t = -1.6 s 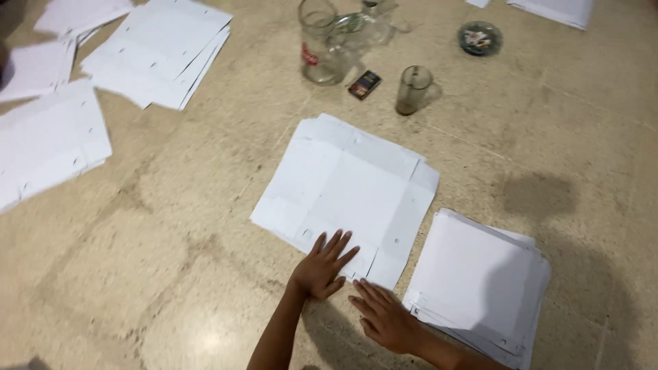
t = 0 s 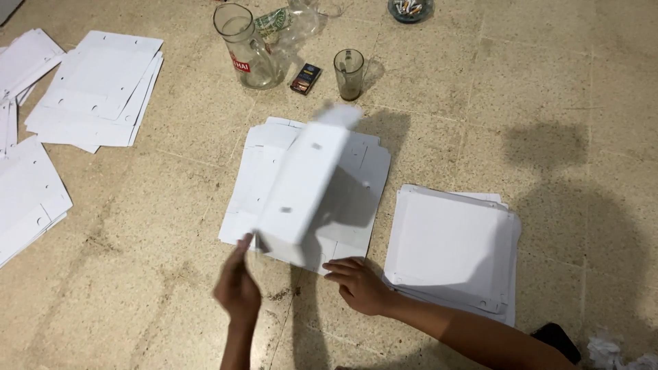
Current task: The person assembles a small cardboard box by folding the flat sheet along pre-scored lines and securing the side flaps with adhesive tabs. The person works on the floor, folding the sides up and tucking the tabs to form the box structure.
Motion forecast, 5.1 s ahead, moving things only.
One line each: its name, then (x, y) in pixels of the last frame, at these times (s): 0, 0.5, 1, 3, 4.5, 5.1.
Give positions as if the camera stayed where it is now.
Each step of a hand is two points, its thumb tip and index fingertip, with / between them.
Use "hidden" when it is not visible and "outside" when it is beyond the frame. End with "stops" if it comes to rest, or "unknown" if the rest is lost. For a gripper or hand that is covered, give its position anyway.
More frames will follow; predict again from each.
white and grey cardboard box blank: (306, 185) (257, 249) (207, 315) (231, 331) (236, 344) (227, 353)
right hand: (339, 285)/(325, 278) (340, 281)/(327, 282) (339, 280)/(327, 282) (285, 325)/(284, 289) (278, 322)/(279, 298) (250, 365)/(244, 337)

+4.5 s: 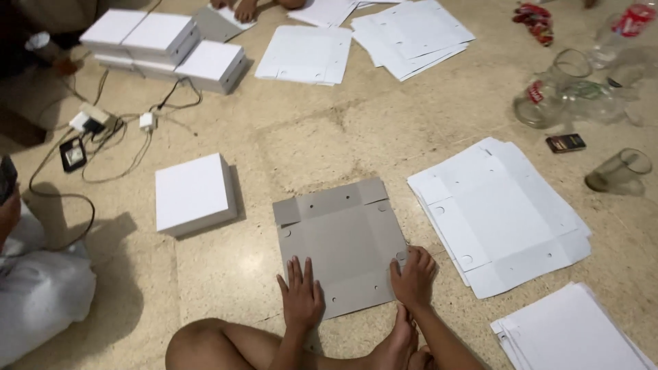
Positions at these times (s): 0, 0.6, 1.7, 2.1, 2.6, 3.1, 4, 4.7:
white and grey cardboard box blank: (342, 247) (329, 247) (316, 251) stops
left hand: (316, 282)/(308, 258) (311, 282)/(300, 258) (340, 291)/(337, 272) (356, 291)/(351, 263) stops
right hand: (395, 262)/(408, 250) (371, 263)/(378, 245) (355, 264)/(358, 249) (353, 258)/(345, 237) (330, 216)/(328, 195) (345, 245)/(343, 226) (337, 223)/(336, 206) (347, 248)/(341, 228)

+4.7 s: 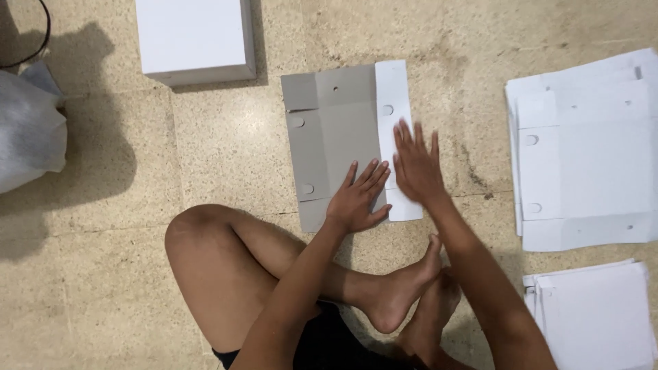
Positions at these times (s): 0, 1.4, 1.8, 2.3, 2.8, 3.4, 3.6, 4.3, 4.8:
white and grey cardboard box blank: (351, 145) (344, 151) (348, 153) (346, 155) (363, 154) stops
left hand: (393, 206)/(391, 171) (313, 210)/(291, 191) (332, 223)/(323, 196) (305, 185)/(272, 164) (348, 198)/(345, 174) (348, 176)/(350, 161) (318, 139)/(296, 125) (340, 130)/(341, 99) (179, 286)/(152, 268)
right hand: (394, 154)/(394, 126) (397, 170)/(399, 148) (398, 178)/(394, 160) (342, 207)/(385, 166) (358, 197)/(384, 163) (353, 179)/(365, 144) (351, 178)/(355, 151) (352, 176)/(354, 150) (357, 164)/(364, 126)

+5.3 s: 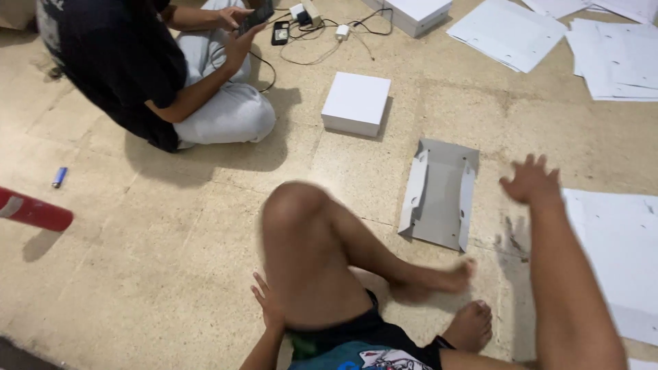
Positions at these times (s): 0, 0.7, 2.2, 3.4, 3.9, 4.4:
white and grey cardboard box blank: (441, 194) (441, 194) (452, 181) (444, 181) stops
left hand: (279, 288)/(277, 268) (245, 190)/(253, 176) (404, 193)/(396, 188) (427, 173)/(428, 155) (426, 186)/(424, 169) (431, 168)/(427, 152)
right hand: (500, 178)/(513, 160) (521, 149)/(533, 137) (459, 202)/(459, 192) (426, 201)/(423, 189) (432, 184)/(426, 168) (454, 183)/(455, 172)

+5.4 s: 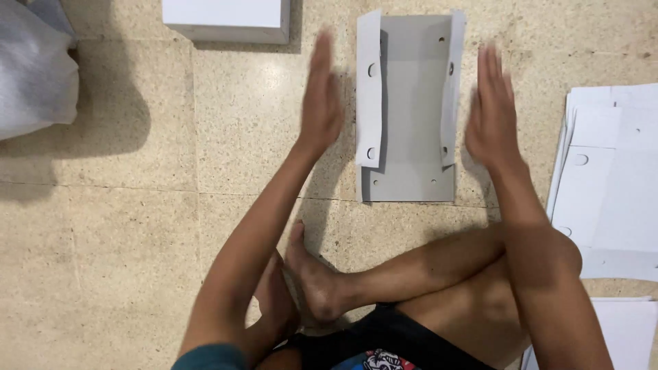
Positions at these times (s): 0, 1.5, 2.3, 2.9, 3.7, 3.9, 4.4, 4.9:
white and grey cardboard box blank: (408, 107) (416, 114) (405, 93) (406, 90) (405, 89) (405, 90) (403, 116) (407, 126)
left hand: (335, 68)/(327, 32) (372, 203)/(368, 155) (351, 140)/(359, 118) (364, 153)/(368, 119) (366, 151)/(369, 117) (366, 152)/(370, 117) (368, 158)/(363, 140) (343, 83)/(362, 67)
right hand: (478, 87)/(487, 47) (423, 201)/(456, 143) (448, 142)/(489, 111) (395, 117)/(445, 112) (453, 103)/(499, 104) (414, 106)/(460, 107) (411, 161)/(414, 139) (452, 95)/(430, 69)

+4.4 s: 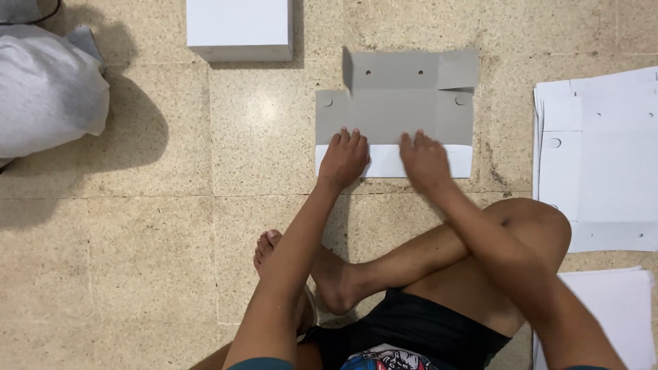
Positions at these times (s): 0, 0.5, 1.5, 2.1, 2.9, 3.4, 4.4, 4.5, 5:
white and grey cardboard box blank: (395, 116) (399, 126) (394, 140) (392, 142) (394, 143) (395, 145) (382, 129) (387, 131) (379, 116)
left hand: (367, 157)/(361, 141) (340, 92)/(356, 77) (360, 135)/(358, 111) (357, 127)/(355, 97) (358, 126)/(353, 95) (367, 138)/(359, 99) (396, 183)/(408, 180) (395, 187)/(404, 186) (403, 211)/(411, 208)
right hand: (406, 156)/(406, 136) (436, 97)/(415, 76) (420, 138)/(428, 107) (371, 82)/(399, 55) (378, 89)/(406, 57) (448, 87)/(481, 60) (468, 154)/(471, 150) (457, 163)/(460, 162) (438, 160)/(438, 166)

